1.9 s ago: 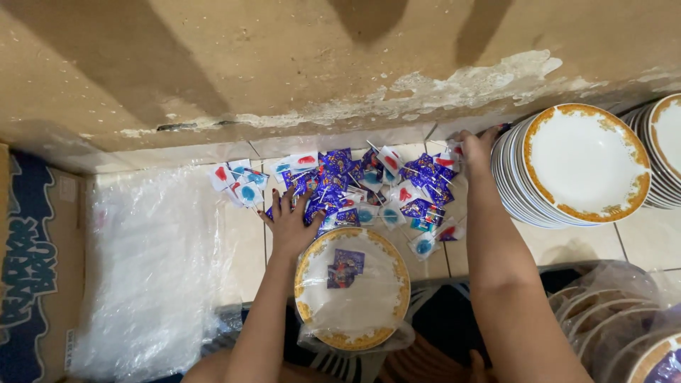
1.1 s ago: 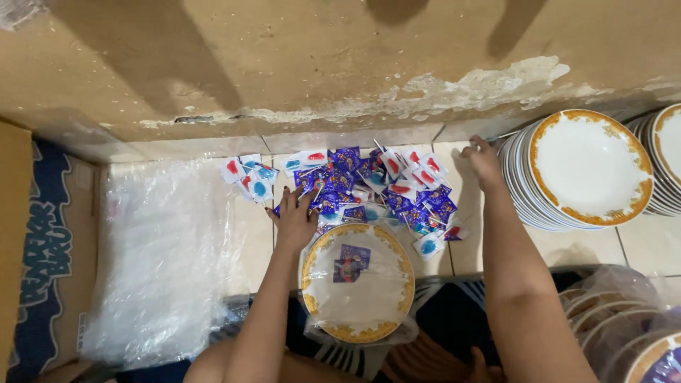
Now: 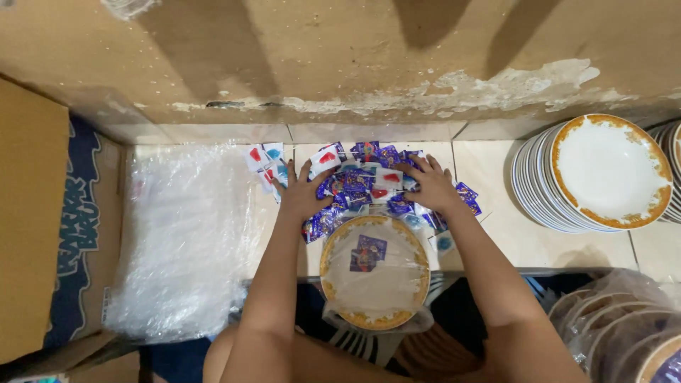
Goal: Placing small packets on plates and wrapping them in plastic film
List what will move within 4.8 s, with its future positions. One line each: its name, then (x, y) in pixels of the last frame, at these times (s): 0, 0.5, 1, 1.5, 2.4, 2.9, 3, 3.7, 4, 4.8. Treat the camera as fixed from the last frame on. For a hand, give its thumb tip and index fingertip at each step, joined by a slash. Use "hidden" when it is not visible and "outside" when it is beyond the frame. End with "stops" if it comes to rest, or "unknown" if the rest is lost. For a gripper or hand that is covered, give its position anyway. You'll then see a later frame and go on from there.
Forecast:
pile of purple and white lollipop packets: (367, 186) (374, 204) (393, 227) stops
purple lollipop packet: hidden hidden (491, 249) (405, 346) (377, 306) (374, 287) stops
purple lollipop packet: hidden hidden hidden hidden hidden (450, 263) (447, 271) (385, 330) (381, 326) (382, 319)
left hand: (331, 201)/(329, 174) (306, 238)/(319, 228) (294, 290)/(286, 261) (305, 284)/(306, 268) (364, 322)/(370, 309) (379, 340)/(381, 302) (378, 338)/(380, 301) (301, 283)/(297, 263) (305, 291)/(298, 269) (319, 291)/(316, 272)
right hand: (404, 196)/(398, 167) (434, 234)/(421, 224) (470, 255)/(477, 245) (415, 348)/(405, 323) (435, 298)/(429, 288) (448, 291)/(448, 263) (455, 291)/(452, 267) (407, 350)/(398, 333) (388, 360)/(384, 335) (397, 332)/(391, 319)

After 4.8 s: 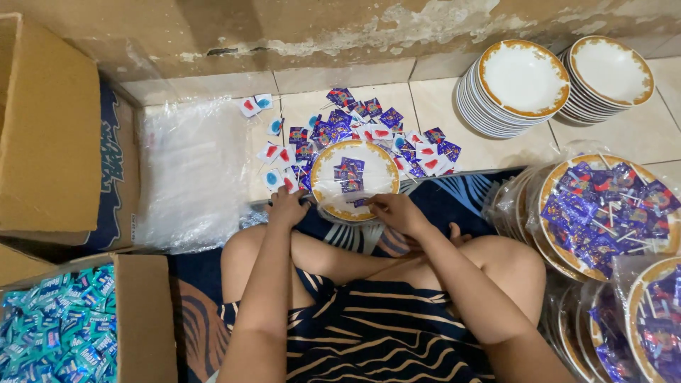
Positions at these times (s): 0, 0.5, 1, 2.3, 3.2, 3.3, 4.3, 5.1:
purple lollipop packet: (284, 186) (287, 186) (344, 213) (342, 184) hidden hidden hidden hidden
purple lollipop packet: hidden hidden hidden (285, 179) (346, 206) (350, 210) (358, 187) (358, 187)
left hand: (310, 204)/(306, 193) (293, 186)/(292, 178) (330, 208)/(329, 199) (282, 184)/(282, 180) (328, 201)/(331, 195) (321, 192)/(327, 186) (309, 199)/(306, 186) (290, 182)/(293, 178)
right hand: (372, 206)/(367, 202) (374, 204)/(367, 199) (364, 214)/(354, 199) (336, 226)/(338, 207) (352, 214)/(354, 194) (357, 215)/(356, 208) (356, 220)/(358, 203) (362, 210)/(360, 206)

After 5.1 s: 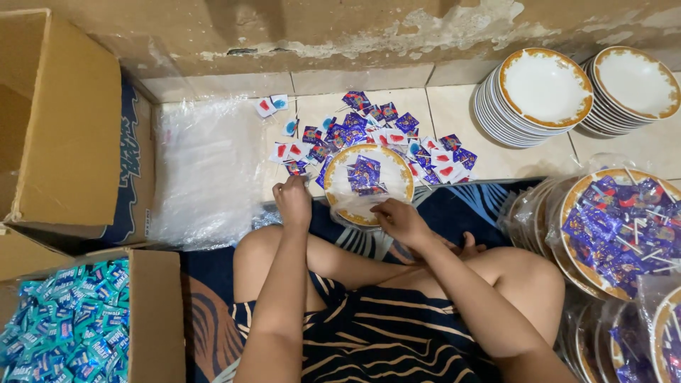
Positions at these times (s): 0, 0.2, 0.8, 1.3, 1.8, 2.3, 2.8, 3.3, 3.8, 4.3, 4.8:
purple lollipop packet: (297, 170) (294, 178) (368, 219) (367, 192) (361, 190) hidden hidden hidden hidden hidden hidden
purple lollipop packet: hidden hidden (295, 169) (295, 169) (293, 177) (302, 186) (309, 185) (308, 178) (353, 218) hidden hidden
left hand: (303, 184)/(306, 180) (300, 182)/(292, 165) (340, 205)/(346, 199) (315, 197)/(310, 183) (311, 197)/(300, 182) (299, 196)/(295, 185) (315, 197)/(318, 188) (317, 184)/(303, 162) (345, 217)/(351, 203) (316, 204)/(320, 182) (306, 199)/(309, 183)
right hand: (375, 215)/(373, 211) (380, 211)/(375, 205) (377, 220)/(373, 216) (368, 231)/(363, 214) (365, 224)/(366, 207) (357, 231)/(357, 211) (360, 229)/(356, 214) (368, 221)/(365, 215) (365, 225)/(361, 216) (370, 227)/(369, 221) (361, 233)/(360, 215)

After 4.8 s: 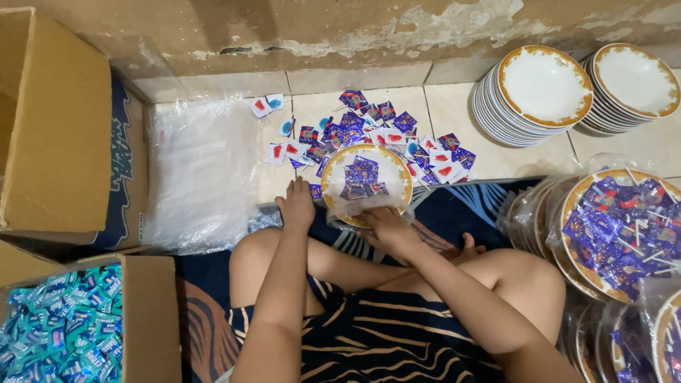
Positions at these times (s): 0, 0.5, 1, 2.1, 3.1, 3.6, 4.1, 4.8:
purple lollipop packet: (314, 191) (310, 174) (361, 221) (368, 189) hidden hidden hidden hidden
purple lollipop packet: hidden hidden hidden (300, 163) (363, 248) (367, 241) (368, 211) (364, 184)
left hand: (304, 201)/(307, 184) (313, 182)/(305, 177) (339, 209)/(347, 200) (309, 188)/(306, 178) (333, 197)/(328, 198) (346, 218)/(340, 206) (324, 184)/(325, 185) (306, 179)/(304, 160)
right hand: (360, 235)/(359, 217) (366, 222)/(365, 216) (371, 222)/(367, 216) (360, 228)/(369, 208) (371, 234)/(369, 231) (367, 242)/(371, 235) (374, 210)/(376, 209) (381, 192)/(375, 190)

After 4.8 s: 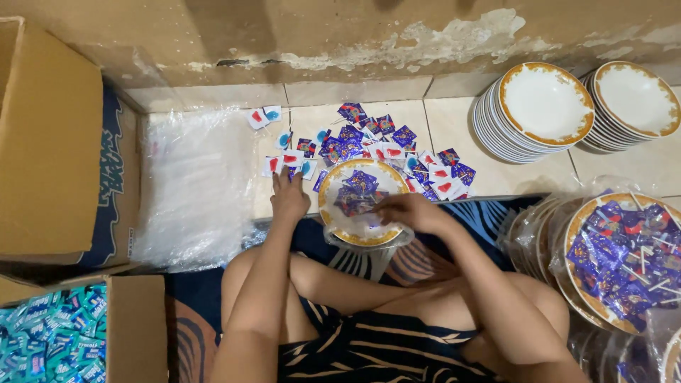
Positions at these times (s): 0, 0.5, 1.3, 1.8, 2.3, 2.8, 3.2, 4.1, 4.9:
purple lollipop packet: hidden (427, 191) (418, 193) (379, 222) hidden hidden hidden hidden hidden
purple lollipop packet: hidden (301, 181) (302, 184) (300, 204) (304, 203) (307, 203) (309, 202) (355, 242) hidden
left hand: (302, 196)/(301, 175) (304, 198)/(307, 185) (301, 188)/(296, 186) (295, 200)/(288, 199) (296, 202)/(291, 197) (299, 202)/(295, 198) (300, 204)/(296, 200) (329, 212)/(331, 202) (310, 215)/(306, 199)
right hand: (380, 214)/(373, 211) (427, 197)/(425, 184) (429, 204)/(430, 194) (388, 240)/(379, 223) (354, 251)/(356, 234) (345, 252)/(346, 235) (349, 241)/(356, 235) (373, 246)/(370, 238) (350, 256)/(349, 233)

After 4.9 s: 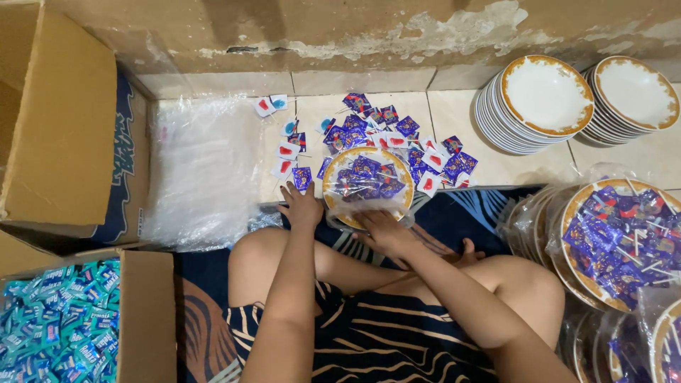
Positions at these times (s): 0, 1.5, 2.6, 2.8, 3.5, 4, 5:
purple lollipop packet: (302, 178) (375, 212) hidden hidden hidden hidden hidden
purple and white red-lollipop packet: (283, 168) (283, 168) (299, 174) (305, 168) (378, 226) (377, 207) (369, 207)
left hand: (316, 198)/(311, 183) (305, 196)/(289, 184) (293, 192)/(294, 194) (292, 189)/(295, 187) (339, 204)/(344, 196) (314, 194)/(312, 188) (324, 178)/(324, 157)
right hand: (354, 236)/(354, 215) (374, 222)/(383, 212) (366, 230)/(367, 218) (370, 232)/(366, 223) (378, 236)/(378, 225) (372, 230)/(373, 210) (410, 186)/(422, 162)

